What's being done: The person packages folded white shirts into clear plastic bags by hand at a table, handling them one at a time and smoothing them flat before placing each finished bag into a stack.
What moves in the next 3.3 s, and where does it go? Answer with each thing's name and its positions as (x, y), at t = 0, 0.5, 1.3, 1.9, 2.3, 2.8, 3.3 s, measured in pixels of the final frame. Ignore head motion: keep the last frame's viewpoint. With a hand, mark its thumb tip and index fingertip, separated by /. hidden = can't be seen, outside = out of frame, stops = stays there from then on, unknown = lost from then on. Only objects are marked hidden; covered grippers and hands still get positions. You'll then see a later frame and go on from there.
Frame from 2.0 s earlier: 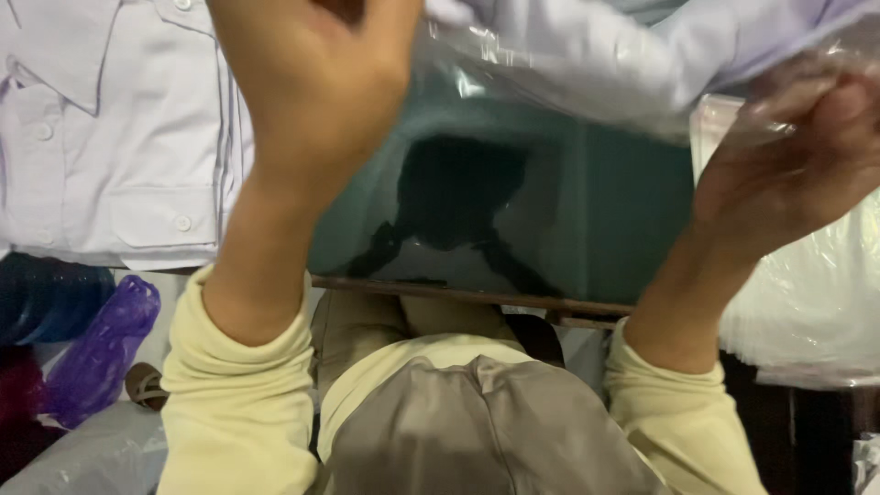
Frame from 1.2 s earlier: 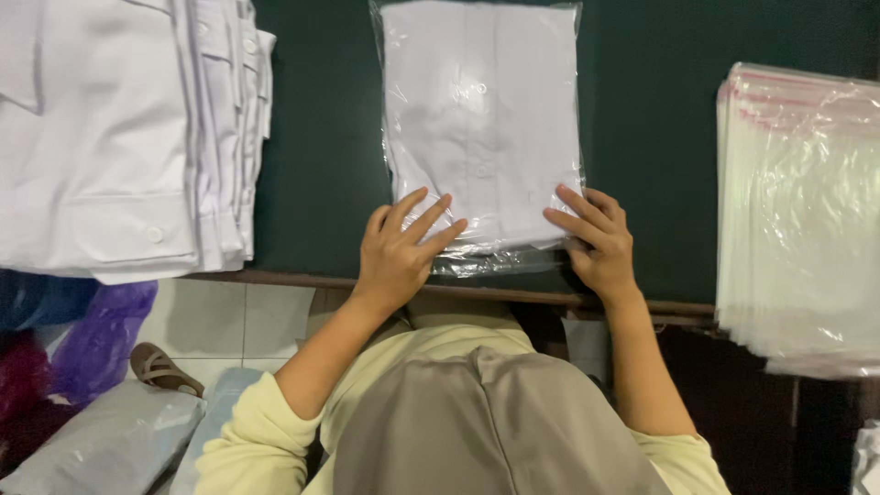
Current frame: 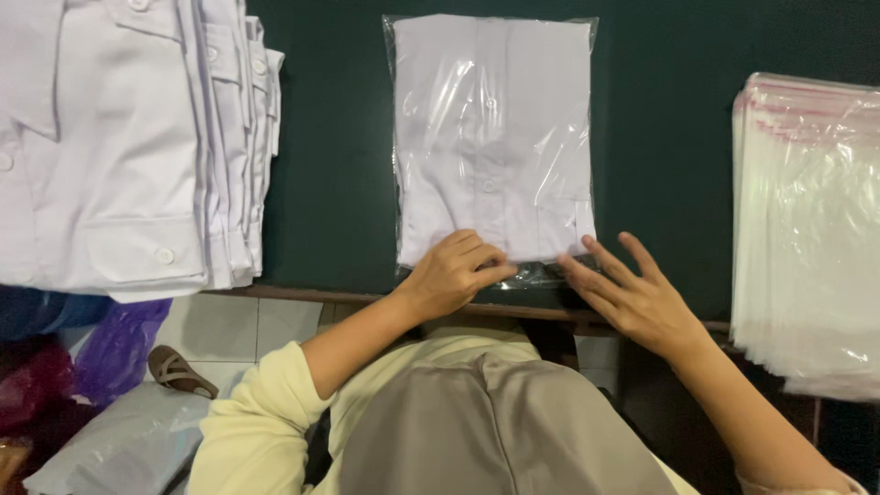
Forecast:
left hand: (507, 280)/(513, 278) (523, 298)/(509, 272) (528, 255)/(518, 251) (433, 281)/(417, 281) (438, 244)/(411, 259) (432, 269)/(405, 264) (504, 263)/(519, 229)
right hand: (591, 291)/(569, 283) (590, 265)/(585, 273) (516, 297)/(525, 245) (549, 256)/(542, 219) stops

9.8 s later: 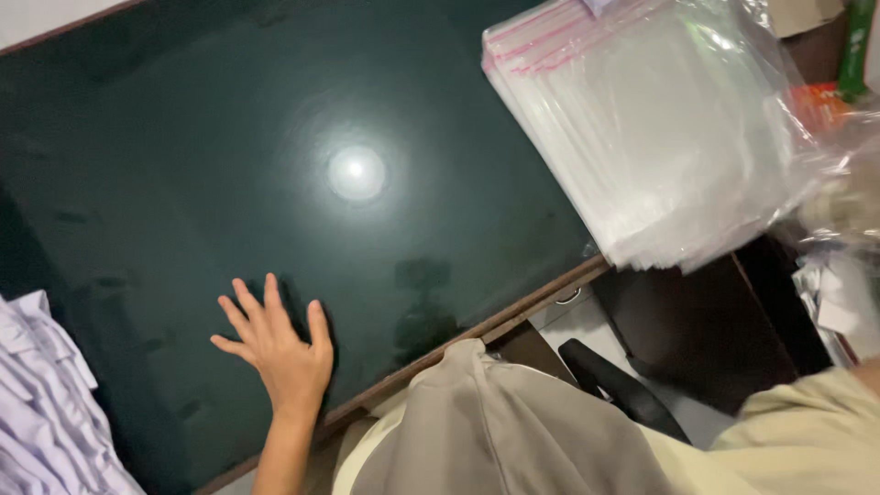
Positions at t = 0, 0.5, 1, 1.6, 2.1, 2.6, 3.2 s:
bunch of crumpled clear plastic bags: hidden (557, 134) (342, 226) (340, 221) (343, 229) (328, 252) (367, 252)
single loose clear plastic bag: (715, 131) (715, 131) (715, 131) (727, 142) (532, 120) hidden hidden
left hand: (313, 314)/(270, 288) (212, 220)/(267, 155) (286, 229)/(235, 205) (230, 210)/(222, 192) (255, 252)/(241, 219) (210, 284)/(184, 286) (303, 279)/(307, 273)

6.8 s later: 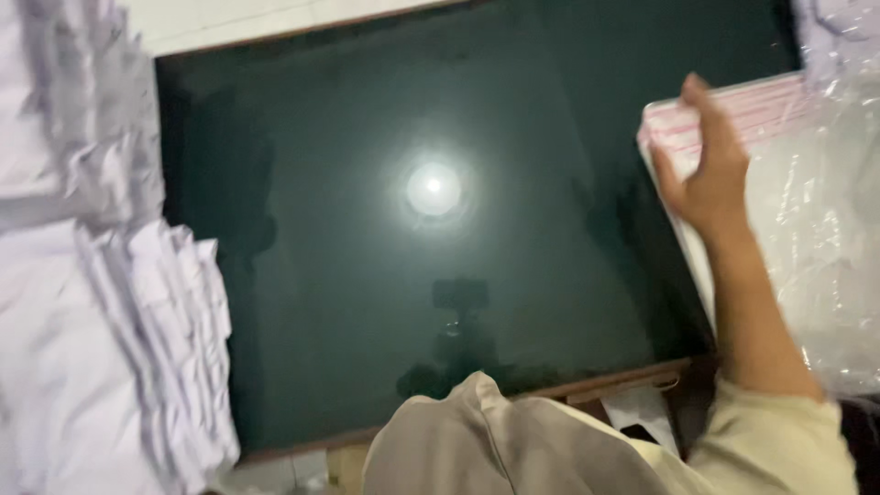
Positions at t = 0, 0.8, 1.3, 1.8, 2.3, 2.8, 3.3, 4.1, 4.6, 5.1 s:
folded white shirt with green badge: (55, 364) (36, 450) (35, 446) (32, 434) (31, 450) (272, 399) (445, 261) (466, 269) (468, 267) (475, 265)
left hand: (106, 471)/(70, 471) outside outside outside outside (385, 472)/(381, 439) (376, 374)/(375, 366) (365, 284)/(370, 289) (387, 305)/(397, 299) (397, 294)/(401, 285)
right hand: (661, 149)/(690, 96) (602, 292)/(603, 272) (602, 284)/(596, 270) (604, 285)/(598, 273) (411, 337)/(384, 311) (302, 309)/(288, 311) (528, 199)/(529, 181) (414, 388)/(426, 364) (414, 361)/(423, 321) (413, 377)/(413, 340)

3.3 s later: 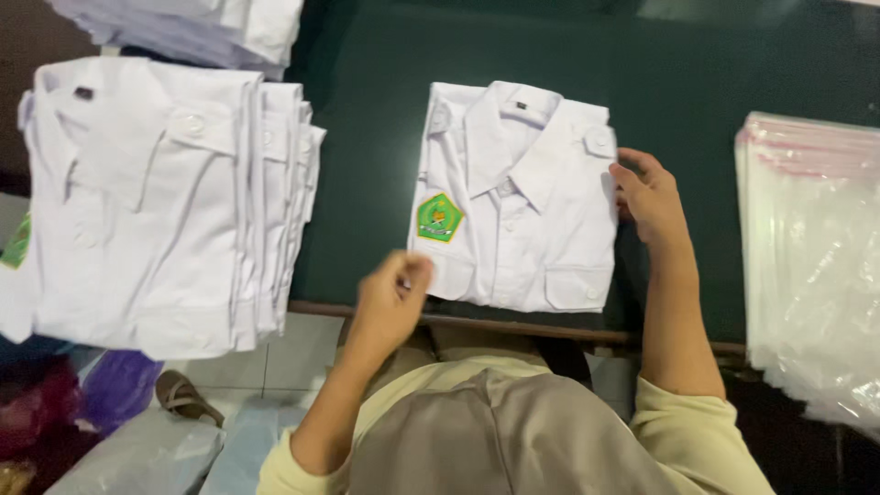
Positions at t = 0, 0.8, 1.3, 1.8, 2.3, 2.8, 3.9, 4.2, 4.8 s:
folded white shirt with green badge: (516, 203) (541, 214) (542, 214) (544, 216) (539, 224) stops
left hand: (433, 275)/(429, 270) (441, 194)/(439, 203) (458, 220)/(463, 221) (455, 220)/(458, 215) (462, 211)/(472, 217) (454, 206)/(424, 171) (518, 240)/(480, 194) stops
right hand: (616, 174)/(621, 159) (458, 303)/(476, 284) (464, 280)/(488, 246) (461, 292)/(470, 260) (537, 219)/(534, 202) (623, 134)/(627, 136) (622, 151)/(610, 139) (618, 148)/(609, 133) (610, 146)/(603, 135)

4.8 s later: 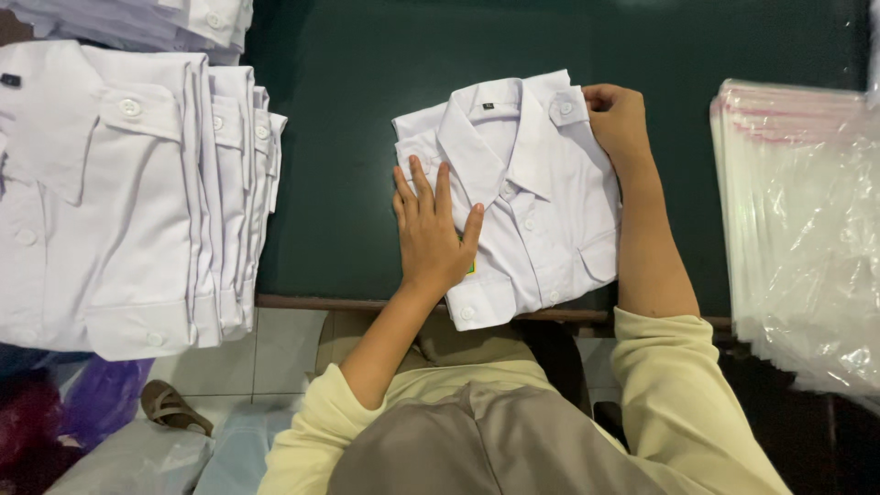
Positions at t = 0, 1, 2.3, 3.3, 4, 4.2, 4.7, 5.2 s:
folded white shirt with green badge: (512, 201) (513, 200) (527, 196) (528, 197) (530, 197) (529, 201) (524, 210) (522, 205)
left hand: (481, 214)/(444, 171) (518, 262)/(449, 173) (431, 178)/(412, 161) (423, 137)/(407, 124) (401, 126)/(394, 99) (471, 181)/(447, 130) (481, 185)/(439, 121) (488, 183)/(438, 119)
right hand: (579, 118)/(572, 107) (562, 98)/(573, 105) (443, 312)/(460, 248) (430, 288)/(468, 241) (446, 271)/(459, 247) (447, 279)/(449, 266) (597, 127)/(598, 118) (573, 138)/(597, 135)

